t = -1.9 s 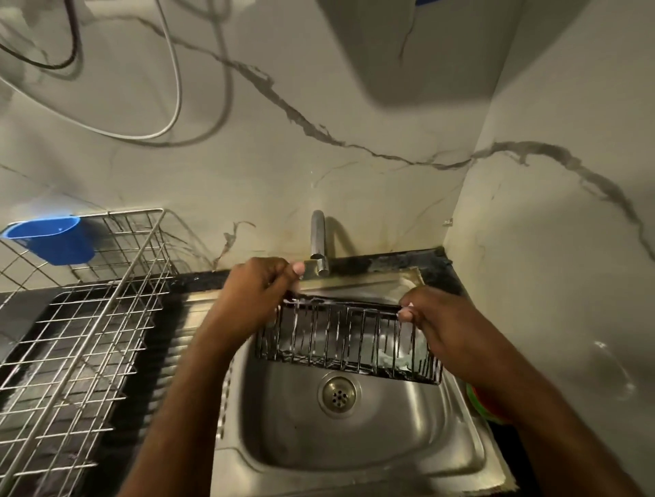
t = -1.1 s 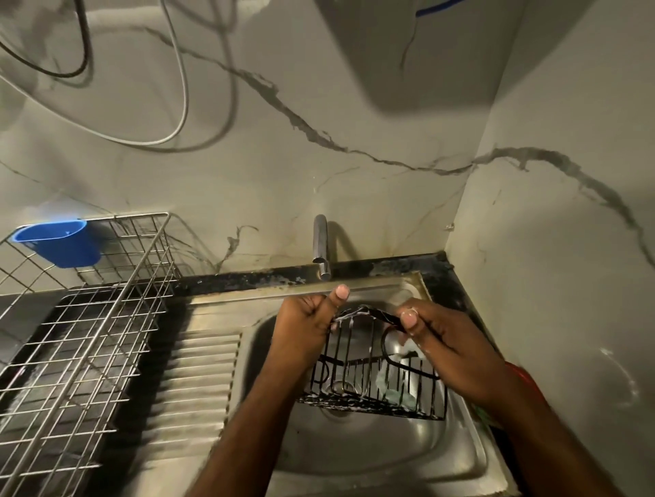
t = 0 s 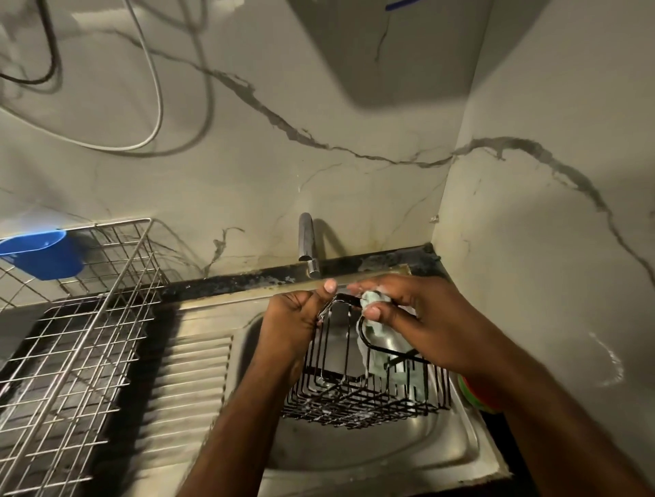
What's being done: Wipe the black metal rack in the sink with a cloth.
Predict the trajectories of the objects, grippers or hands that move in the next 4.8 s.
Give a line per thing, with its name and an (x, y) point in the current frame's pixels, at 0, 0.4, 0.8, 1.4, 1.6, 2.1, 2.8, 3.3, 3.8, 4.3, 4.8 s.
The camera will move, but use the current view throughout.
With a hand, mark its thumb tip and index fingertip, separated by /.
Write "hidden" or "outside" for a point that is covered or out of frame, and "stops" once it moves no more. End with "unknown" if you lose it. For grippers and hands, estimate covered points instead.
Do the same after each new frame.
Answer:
black wire rack: (363, 369) (353, 355) (360, 358) (359, 358) (352, 367) (347, 374) (356, 368) (360, 358) (363, 354) (334, 367) (313, 386)
pale green cloth: (383, 328) (372, 308) (379, 311) (389, 315) (375, 311) (375, 303) (371, 304) (382, 303) (395, 321) (366, 337) (308, 373)
left hand: (335, 277)/(313, 318) (328, 275)/(310, 314) (322, 277)/(316, 304) (309, 285)/(322, 317) (294, 285)/(315, 312) (364, 306)/(339, 341) (342, 292)/(321, 330) (320, 284)/(295, 322) (307, 290)/(285, 332) (268, 306)/(245, 351) (304, 335)/(280, 357)
right hand: (362, 305)/(342, 282) (369, 302)/(357, 273) (386, 305)/(373, 278) (370, 305)/(366, 310) (356, 309)/(352, 307) (360, 303)/(352, 303) (374, 311)/(355, 288) (380, 306)/(363, 279) (392, 305)/(372, 302) (356, 314)/(356, 328) (303, 342)/(305, 345)

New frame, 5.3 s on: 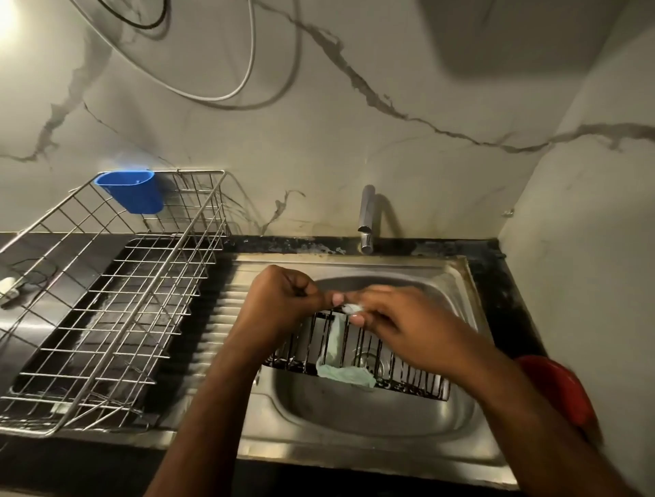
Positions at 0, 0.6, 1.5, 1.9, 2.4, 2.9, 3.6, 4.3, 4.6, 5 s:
black wire rack: (356, 354) (352, 339) (349, 361) (349, 361) (356, 358) (352, 345) (369, 312) (353, 302) (356, 306) (362, 319)
pale green cloth: (340, 346) (369, 337) (337, 359) (341, 361) (351, 348) (389, 332) (432, 261) (425, 261) (426, 256) (437, 269)
left hand: (344, 297)/(323, 310) (327, 290)/(309, 307) (363, 328)/(360, 323) (358, 326)/(354, 330) (359, 325)/(354, 328) (345, 319)/(336, 325) (321, 272)/(336, 295) (310, 260)/(320, 292) (312, 264)/(320, 295) (332, 269)/(330, 309)
right hand: (353, 315)/(346, 310) (390, 307)/(385, 301) (366, 320)/(341, 297) (384, 336)/(356, 311) (393, 300)/(373, 282) (420, 292)/(402, 286) (455, 246)/(440, 227) (434, 256)/(420, 249) (421, 261)/(428, 220) (431, 274)/(414, 258)

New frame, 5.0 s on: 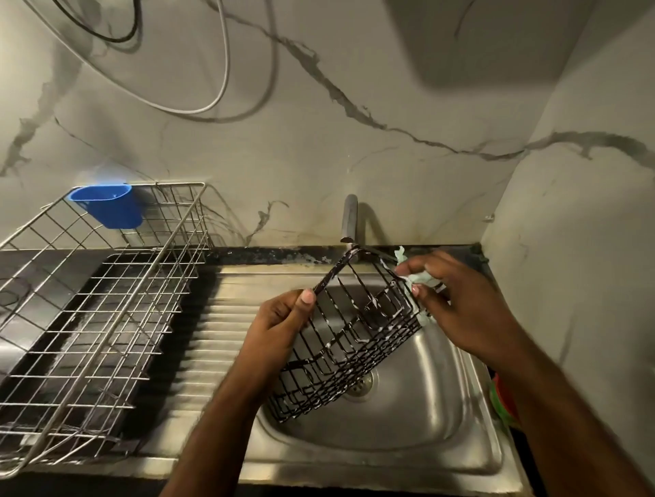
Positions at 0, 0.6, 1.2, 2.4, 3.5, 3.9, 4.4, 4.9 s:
black wire rack: (344, 334) (373, 324) (436, 338) (407, 333) (429, 360) (429, 357) (431, 358) (395, 348)
pale green cloth: (418, 281) (463, 266) (526, 280) (479, 281) (544, 388) (514, 388) hidden hidden
left hand: (312, 285)/(311, 325) (342, 272)/(330, 315) (409, 280)/(408, 320) (383, 279)/(390, 311) (417, 313)/(418, 336) (419, 313)/(417, 332) (419, 314)/(421, 330) (384, 310)/(382, 334)
right hand: (413, 286)/(395, 270) (478, 262)/(462, 250) (551, 286)/(535, 258) (491, 303)/(491, 276) (560, 384)/(554, 364) (516, 385)/(519, 375) (519, 374)/(516, 364) (456, 323)/(457, 303)

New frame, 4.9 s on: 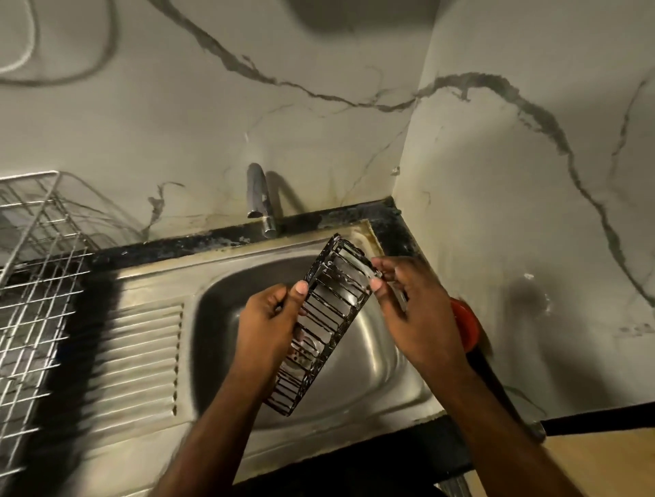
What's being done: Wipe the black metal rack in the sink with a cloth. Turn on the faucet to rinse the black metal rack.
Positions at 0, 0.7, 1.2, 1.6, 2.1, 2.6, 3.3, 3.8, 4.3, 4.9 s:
black wire rack: (322, 318) (249, 355) (259, 317) (278, 300) (290, 280) (283, 272) (276, 270) (274, 270) (291, 290) (285, 294)
left hand: (305, 282)/(308, 306) (250, 321)/(229, 350) (279, 331)/(261, 345) (280, 318)/(275, 317) (257, 233)/(258, 235) (268, 221)/(263, 216) (258, 223)/(259, 229) (258, 228)/(257, 225) (268, 264)/(271, 268) (261, 274)/(260, 280)
right hand: (376, 279)/(374, 260) (282, 344)/(278, 304) (304, 337)/(312, 338) (323, 317)/(326, 324) (328, 300)/(338, 303) (324, 293)/(326, 295) (305, 292)/(314, 292) (304, 291)/(312, 291) (329, 299)/(339, 299) (330, 305)/(341, 304)

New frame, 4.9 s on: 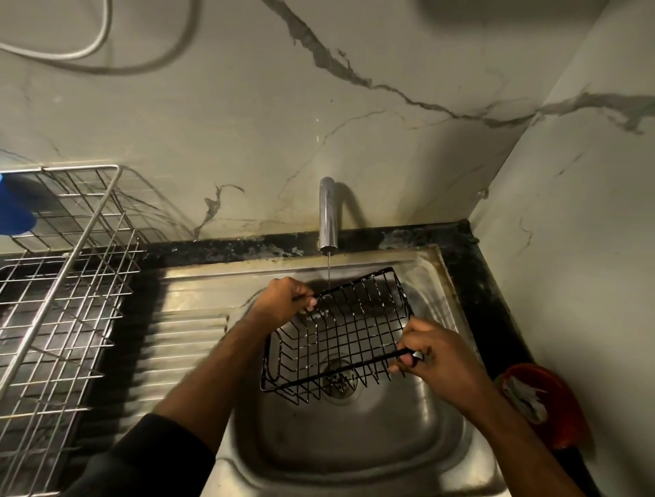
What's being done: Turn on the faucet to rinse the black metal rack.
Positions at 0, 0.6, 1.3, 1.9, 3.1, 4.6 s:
black wire rack: (343, 334) (343, 341) (340, 341) (332, 359) (316, 365) (335, 342)
left hand: (315, 300)/(313, 307) (321, 301)/(318, 303) (323, 289)/(324, 288) (323, 298)/(320, 299) (306, 296)/(305, 302) (300, 286)/(299, 294)
right hand: (398, 361)/(413, 364) (408, 349)/(421, 348) (389, 346)/(385, 302) (351, 300)/(345, 301) (319, 298)/(314, 287) (382, 306)/(407, 291)

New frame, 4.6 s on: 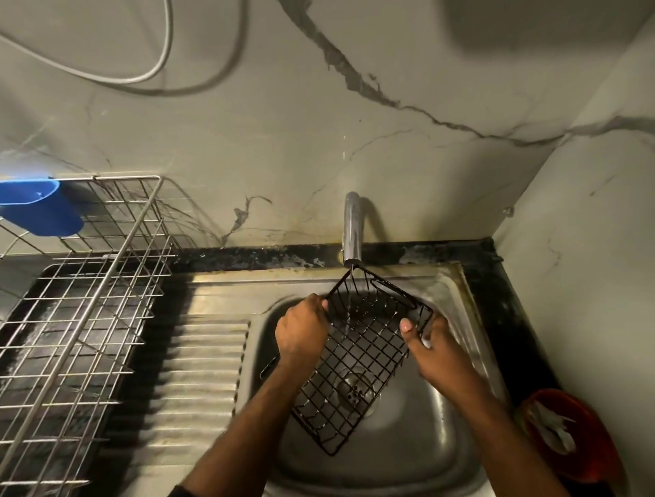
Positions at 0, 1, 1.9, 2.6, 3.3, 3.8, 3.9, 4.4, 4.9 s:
black wire rack: (353, 354) (373, 374) (371, 380) (362, 387) (362, 382) (360, 385) (360, 384) (353, 380) (352, 379)
left hand: (321, 296)/(320, 304) (340, 321)/(345, 302) (334, 322)/(338, 325) (320, 323)/(327, 340) (319, 315)/(333, 333) (310, 314)/(325, 318) (308, 313)/(323, 317) (307, 321)/(315, 308) (303, 317)/(315, 313)
right hand: (402, 320)/(427, 307) (428, 316)/(429, 304) (426, 309)/(422, 298) (416, 312)/(411, 307) (416, 309)/(412, 316) (410, 309)/(406, 319) (409, 308)/(404, 318) (399, 299)/(394, 312) (398, 298)/(393, 311)

